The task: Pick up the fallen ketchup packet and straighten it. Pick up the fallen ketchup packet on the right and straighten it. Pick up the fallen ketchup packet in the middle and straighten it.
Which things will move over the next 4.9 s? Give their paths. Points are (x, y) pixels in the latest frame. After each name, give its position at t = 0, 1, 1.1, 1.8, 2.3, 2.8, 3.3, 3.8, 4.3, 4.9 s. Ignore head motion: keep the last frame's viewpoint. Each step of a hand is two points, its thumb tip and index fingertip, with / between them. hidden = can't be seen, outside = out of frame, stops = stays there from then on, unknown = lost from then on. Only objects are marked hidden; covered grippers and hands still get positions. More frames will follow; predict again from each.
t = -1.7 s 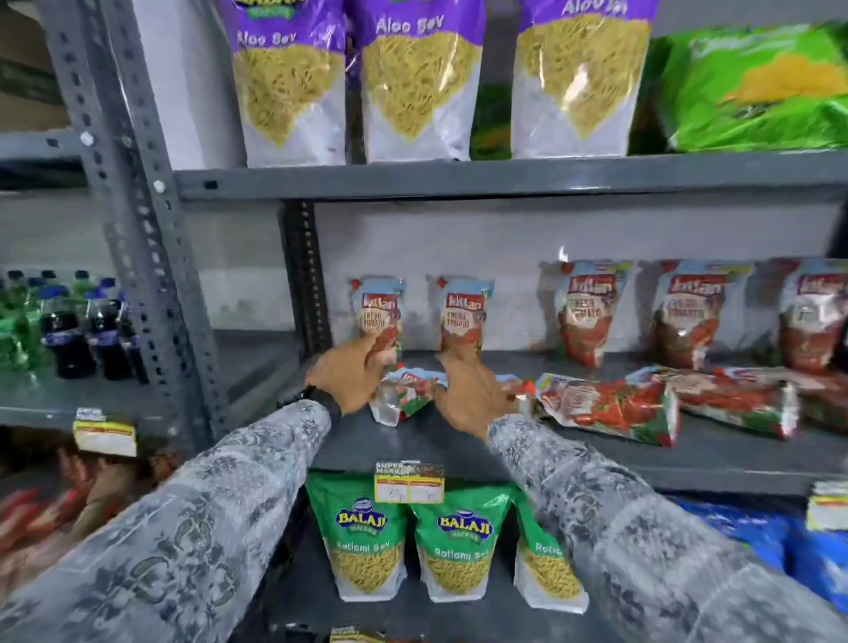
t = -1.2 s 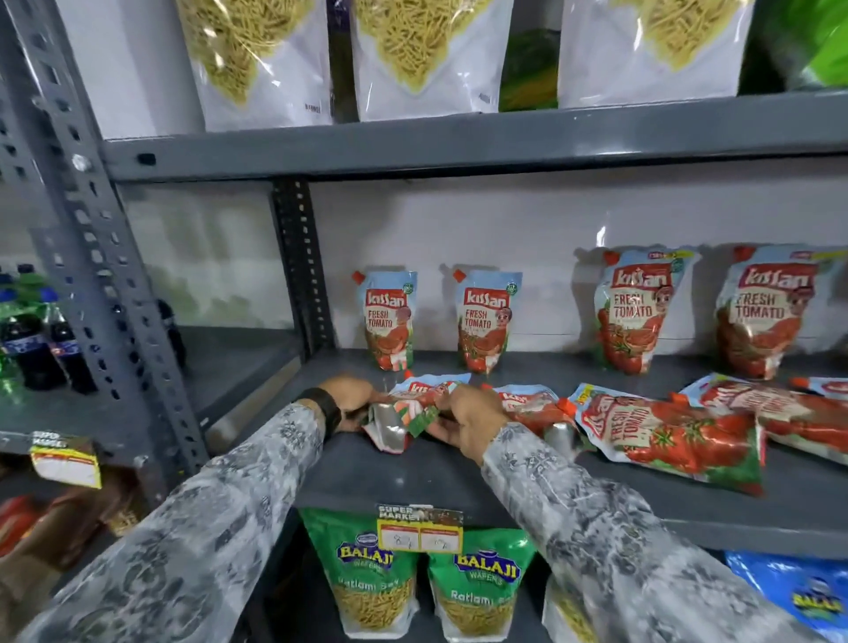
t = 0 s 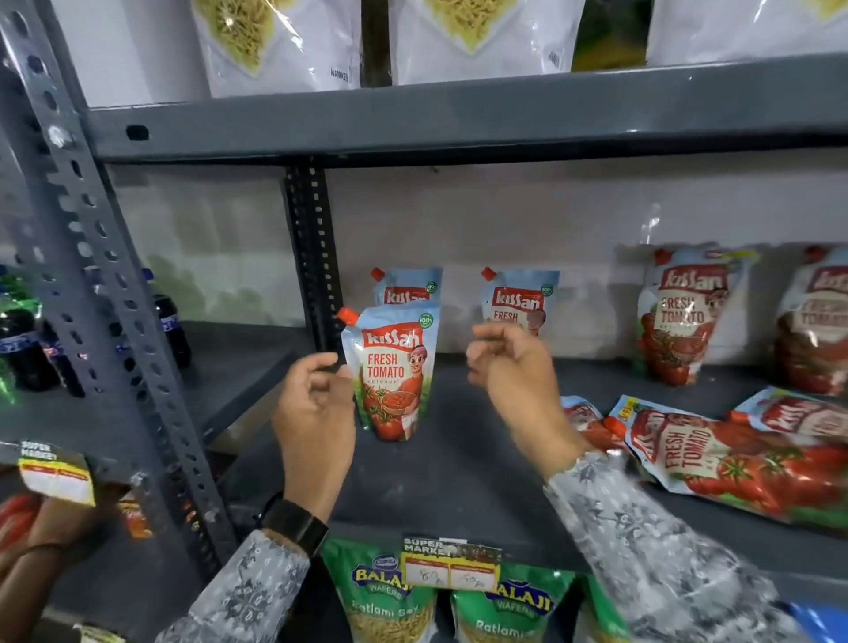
small Kissan ketchup pouch: (587, 424) (549, 448) (532, 448) (538, 336) (537, 379) stops
large Kissan ketchup pouch: (735, 461) (735, 461) (735, 461) (735, 461) (735, 461) (738, 465) (771, 454) (735, 355) (723, 375) (724, 373)
large Kissan ketchup pouch: (799, 419) (799, 419) (799, 419) (799, 419) (799, 419) (799, 419) (799, 419) (799, 419) (799, 419) outside
left hand: (343, 369)/(338, 358) (530, 440)/(493, 426) (513, 440)/(489, 440) (511, 360)/(498, 345) (508, 398)/(487, 378) (747, 484)/(716, 501) (780, 466)/(775, 470) (708, 384)/(684, 345) (675, 396)/(642, 366) outside
right hand: (476, 357)/(469, 336) (629, 440)/(631, 456) (596, 434)/(609, 452) (565, 372)/(571, 347) (590, 400)/(593, 362) (737, 433)/(742, 438) (744, 419)/(743, 418) (752, 361)/(766, 336) (758, 375)/(781, 342) outside

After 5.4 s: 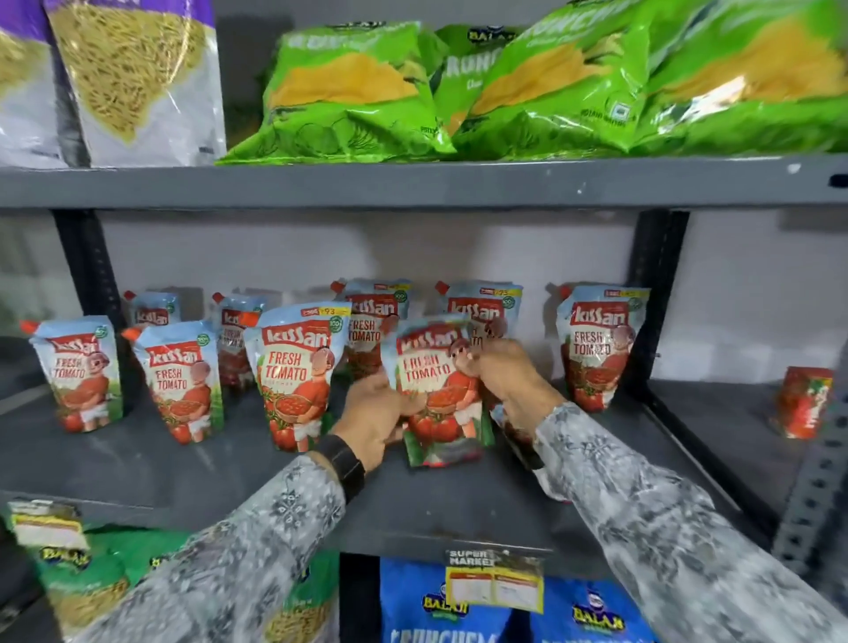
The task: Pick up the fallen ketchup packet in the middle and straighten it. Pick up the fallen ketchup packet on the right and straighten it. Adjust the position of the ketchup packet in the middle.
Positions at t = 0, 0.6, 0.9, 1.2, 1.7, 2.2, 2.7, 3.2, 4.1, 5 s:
large Kissan ketchup pouch: (437, 390) (442, 383) (442, 378) (442, 378) (442, 378) (442, 378) (442, 378) (442, 378) (489, 386) (506, 397)
large Kissan ketchup pouch: (533, 451) (533, 451) (533, 451) (557, 445) (587, 405) (614, 391) (640, 395) stops
left hand: (427, 405)/(421, 379) (418, 406)/(398, 371) (475, 420)/(474, 402) (534, 425)/(540, 429) (566, 410)/(564, 383) (586, 425)/(571, 383) (625, 445)/(613, 403) (564, 461)/(544, 409) (474, 429)/(462, 387) (285, 433)/(283, 411)
right hand: (456, 365)/(461, 356) (463, 385)/(468, 371) (550, 366)/(549, 355) (571, 426)/(575, 431) (611, 388)/(612, 381) (640, 412)/(656, 394) (656, 440)/(674, 402) (652, 459)/(670, 442) (492, 434)/(501, 403) (347, 452)/(360, 425)

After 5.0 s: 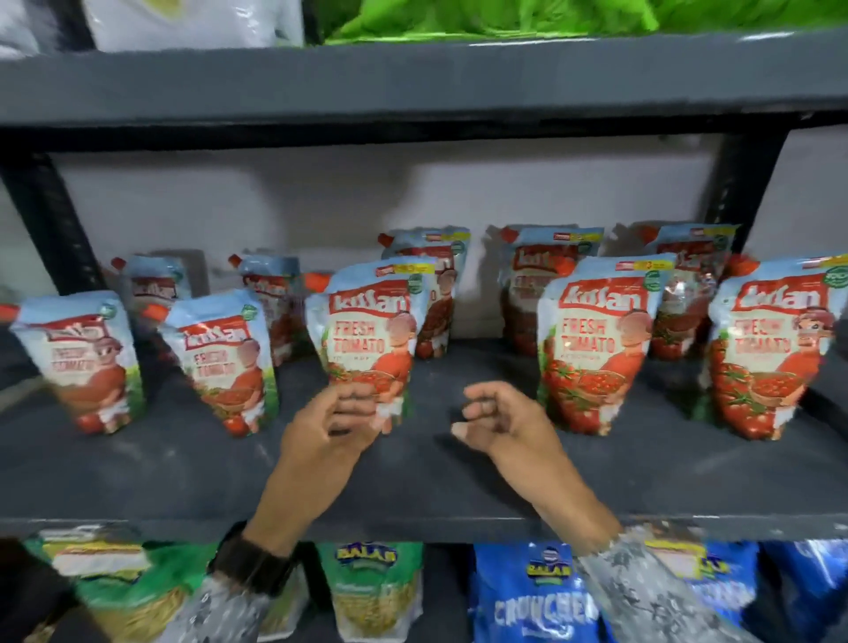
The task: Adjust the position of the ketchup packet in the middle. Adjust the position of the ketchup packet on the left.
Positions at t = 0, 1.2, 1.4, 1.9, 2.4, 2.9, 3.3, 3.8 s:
small Kissan ketchup pouch: (221, 361) (221, 361) (221, 361) (221, 361) (204, 358) (187, 359) stops
large Kissan ketchup pouch: (371, 341) (431, 343) (429, 341) (433, 347) stops
left hand: (379, 417)/(374, 392) (422, 391)/(409, 352) (407, 393)/(391, 357) (192, 421)/(157, 398) (188, 401)/(190, 366) (29, 404)/(37, 388) (69, 400)/(83, 370) (67, 400)/(83, 370)
right hand: (453, 431)/(463, 399) (434, 404)/(450, 355) (444, 407)/(470, 363) (255, 424)/(283, 379) (227, 404)/(236, 373) (141, 429)/(134, 413) (82, 403)/(113, 368) (79, 406)/(111, 374)

